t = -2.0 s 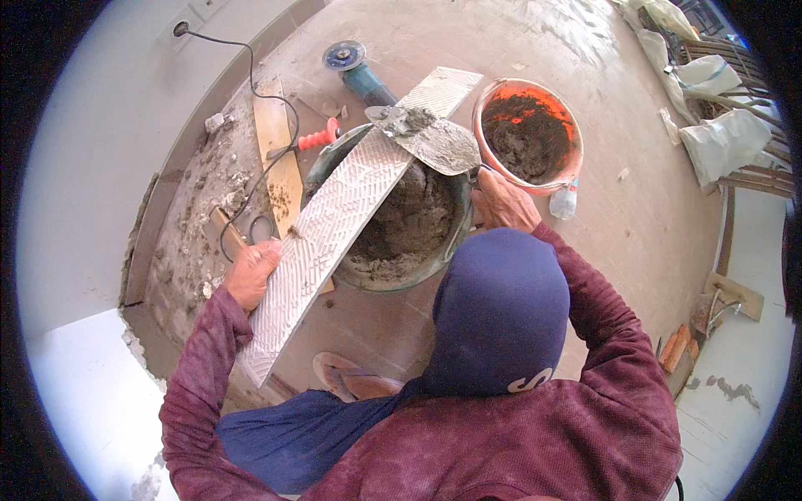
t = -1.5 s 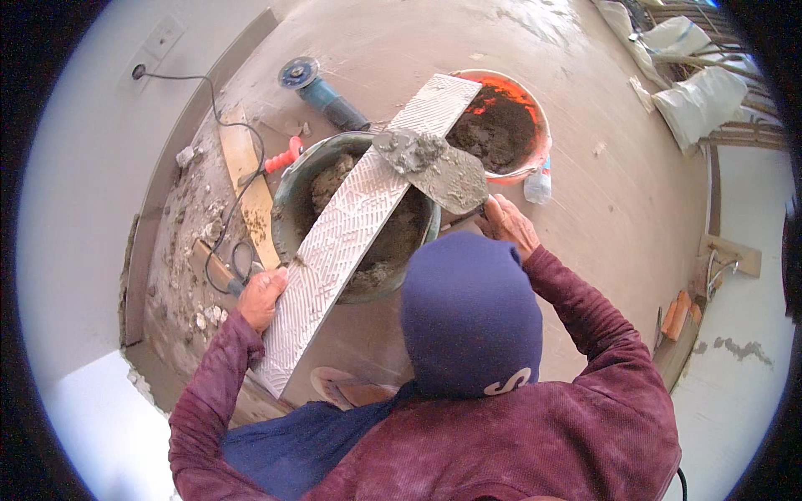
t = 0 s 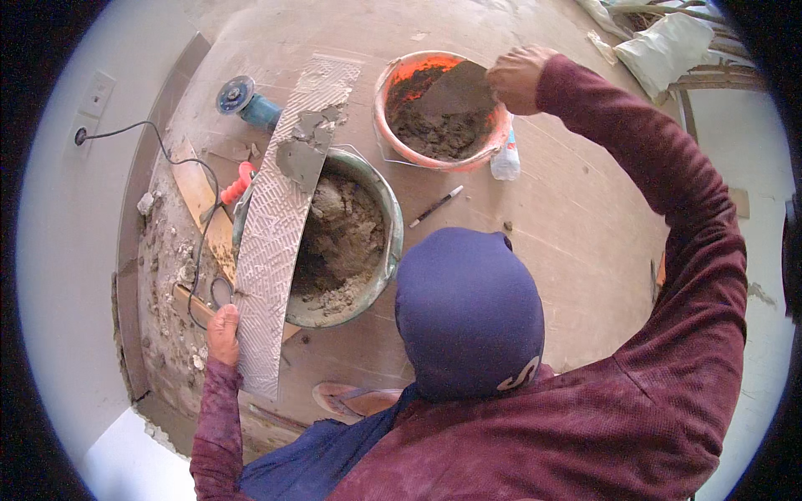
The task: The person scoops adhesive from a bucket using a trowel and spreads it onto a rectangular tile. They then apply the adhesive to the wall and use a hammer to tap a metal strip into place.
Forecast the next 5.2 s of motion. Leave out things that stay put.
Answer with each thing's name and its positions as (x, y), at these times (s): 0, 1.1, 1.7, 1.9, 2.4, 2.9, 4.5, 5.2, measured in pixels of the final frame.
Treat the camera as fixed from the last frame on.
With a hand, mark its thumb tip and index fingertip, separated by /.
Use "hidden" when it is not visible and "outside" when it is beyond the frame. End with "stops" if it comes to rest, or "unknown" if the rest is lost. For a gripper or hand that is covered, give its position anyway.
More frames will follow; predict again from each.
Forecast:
long rectangular tile: (279, 207) (275, 212) (275, 228) (280, 227) (280, 230) (278, 232) (280, 226) (278, 216)
metal trowel: (459, 90) (431, 152) (414, 57) (381, 66) (372, 56) (366, 132) (407, 82) (438, 113)
left hand: (232, 307)/(241, 319) (190, 302)/(181, 285) (224, 334)/(240, 334) (221, 331)/(238, 329) (234, 340)/(244, 336) (236, 342)/(245, 334) (226, 341)/(237, 339) (231, 345)/(241, 343)
right hand: (511, 92)/(501, 84) (468, 162)/(466, 154) (488, 119)/(489, 97) (450, 101)/(444, 85) (432, 99)/(437, 89) (431, 135)/(442, 156) (464, 119)/(460, 98) (476, 124)/(482, 121)

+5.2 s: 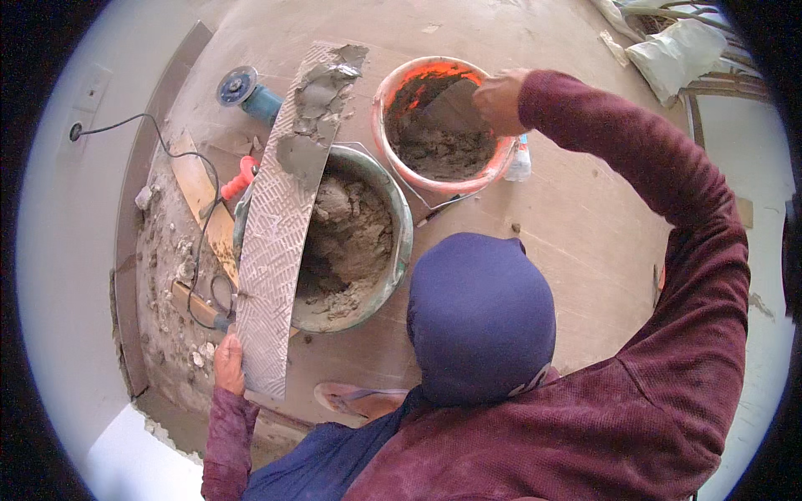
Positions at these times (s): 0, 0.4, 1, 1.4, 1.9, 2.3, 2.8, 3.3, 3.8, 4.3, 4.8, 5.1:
long rectangular tile: (283, 207) (282, 209) (282, 212) (282, 237) (285, 240) (283, 237) (285, 242) (273, 269) (275, 232) (295, 210) (294, 231) (285, 220)
metal trowel: (456, 106) (438, 125) (459, 151) (340, 148) (334, 167) (333, 167) (353, 162) (336, 231) (488, 131) (448, 126) (439, 148) (447, 152)
left hand: (234, 340)/(244, 337) (235, 338)/(244, 344) (234, 336)/(243, 328) (230, 338)/(247, 334) (225, 334)/(248, 333) (242, 346)/(254, 339) (242, 349)/(255, 343) (239, 362)/(257, 354) (241, 365)/(238, 351) (236, 367)/(251, 359) (242, 386)/(252, 377) (242, 380)/(253, 368)
right hand: (496, 121)/(501, 118) (472, 124)/(472, 117) (521, 157)/(538, 168) (453, 192)/(437, 160) (425, 178)/(407, 159) (438, 192)/(427, 172) (448, 197)/(444, 182) (410, 246)/(398, 230) (557, 169)/(555, 159) (494, 124)/(499, 121) (477, 138)/(494, 137) (493, 143)/(518, 147)

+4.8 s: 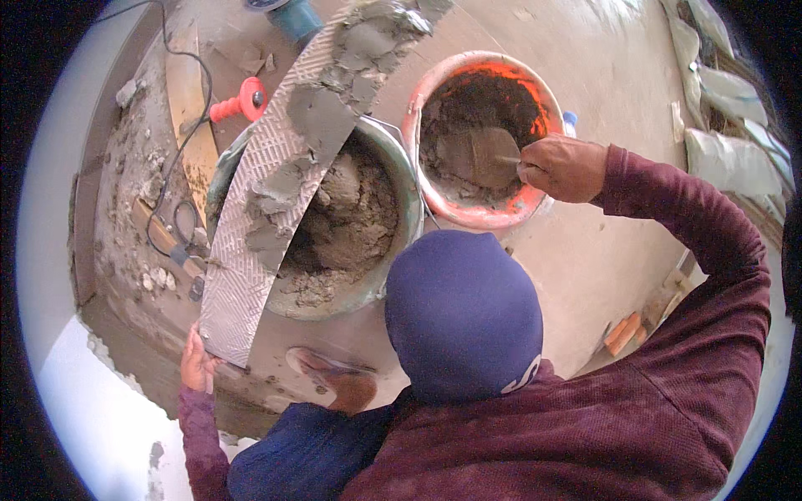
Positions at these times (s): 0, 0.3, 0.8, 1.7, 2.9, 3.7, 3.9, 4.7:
long rectangular tile: (281, 169) (274, 156) (262, 222) (229, 311) (299, 161) (285, 151) (282, 152) (268, 205)
metal trowel: (481, 158) (488, 169) (453, 277) (315, 312) (554, 162) (480, 145) (475, 173) (516, 186)
left hand: (191, 335)/(201, 321) (191, 327)/(204, 311) (196, 336)/(208, 299) (201, 345)/(206, 318) (204, 327)/(217, 301) (202, 340)/(213, 309) (203, 341)/(211, 309) (195, 353)/(208, 303)
right hand: (526, 171)/(542, 176) (540, 186)/(561, 201) (543, 404)/(549, 367) (344, 349)/(345, 333) (591, 202)/(599, 195) (517, 180)/(523, 180) (496, 188)/(515, 200) (589, 285)/(576, 262)

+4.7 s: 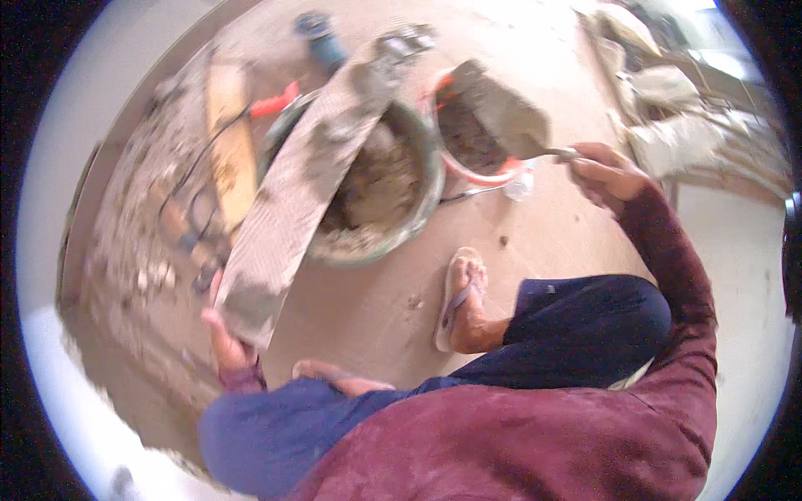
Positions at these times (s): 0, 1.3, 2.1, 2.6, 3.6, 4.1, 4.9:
long rectangular tile: (316, 165) (286, 221) (307, 198) (318, 154) (309, 149) (315, 160) (302, 198)
metal trowel: (511, 121) (427, 265) (469, 236) (513, 129) (493, 145) (488, 153) (410, 137)
left hand: (199, 312)/(223, 272) (200, 305)/(232, 274) (202, 298)/(230, 271) (205, 314)/(227, 289) (201, 338)/(214, 312) (198, 325)/(219, 295) (189, 310)/(226, 270)
right hand: (579, 168)/(565, 171) (472, 318)/(469, 304) (515, 296)/(514, 275) (551, 148)/(552, 142) (520, 159)/(533, 161) (533, 155)/(543, 168) (462, 232)/(466, 196)

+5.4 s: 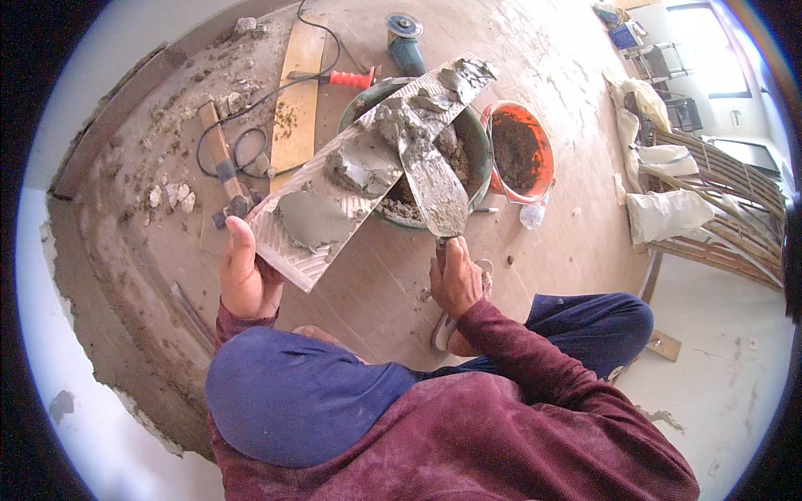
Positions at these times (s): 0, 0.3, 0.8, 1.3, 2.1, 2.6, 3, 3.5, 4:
metal trowel: (437, 192) (480, 222) (435, 170) (388, 243) (346, 255) (450, 291) (342, 239) (419, 272) (534, 157)
left hand: (229, 215)/(278, 195) (242, 218)/(284, 204) (239, 220)/(289, 202) (231, 217)/(287, 202) (244, 220)/(295, 204) (235, 223)/(287, 202) (238, 222)/(291, 212) (240, 225)/(291, 206) (245, 234)/(280, 216)
right hand: (440, 262)/(449, 246) (487, 299)/(501, 279) (488, 272)/(491, 238) (425, 313)/(427, 294) (434, 301)/(417, 311) (524, 330)/(517, 327) (386, 290)/(386, 256) (442, 301)/(432, 282) (576, 217)/(580, 197)

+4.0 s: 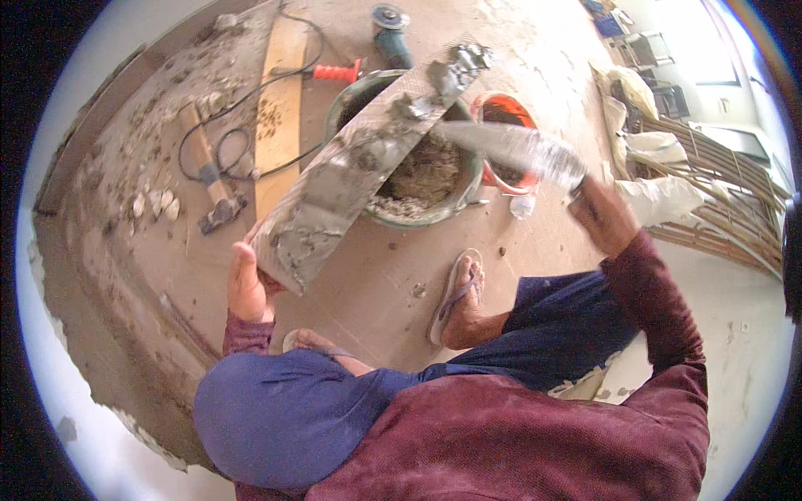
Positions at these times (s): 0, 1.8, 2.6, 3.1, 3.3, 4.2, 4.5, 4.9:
long rectangular tile: (363, 157) (385, 112) (377, 122) (378, 135) (384, 136) (374, 107) (377, 105) (397, 117)
metal trowel: (524, 150) (501, 131) (516, 160) (477, 114) (450, 130) (538, 151) (559, 164) (515, 130)
left hand: (230, 243)/(265, 221) (190, 408)/(175, 361) (206, 259)/(230, 252) (214, 252)/(238, 242) (229, 245)/(254, 234) (254, 215)/(260, 221) (199, 232)/(217, 231) (201, 268)/(219, 261)
right hand: (567, 210)/(572, 190) (513, 175)/(508, 169) (553, 180)/(551, 193) (507, 184)/(516, 157) (484, 189)/(489, 161) (540, 210)/(545, 187) (587, 193)/(588, 195) (522, 156)/(523, 157)

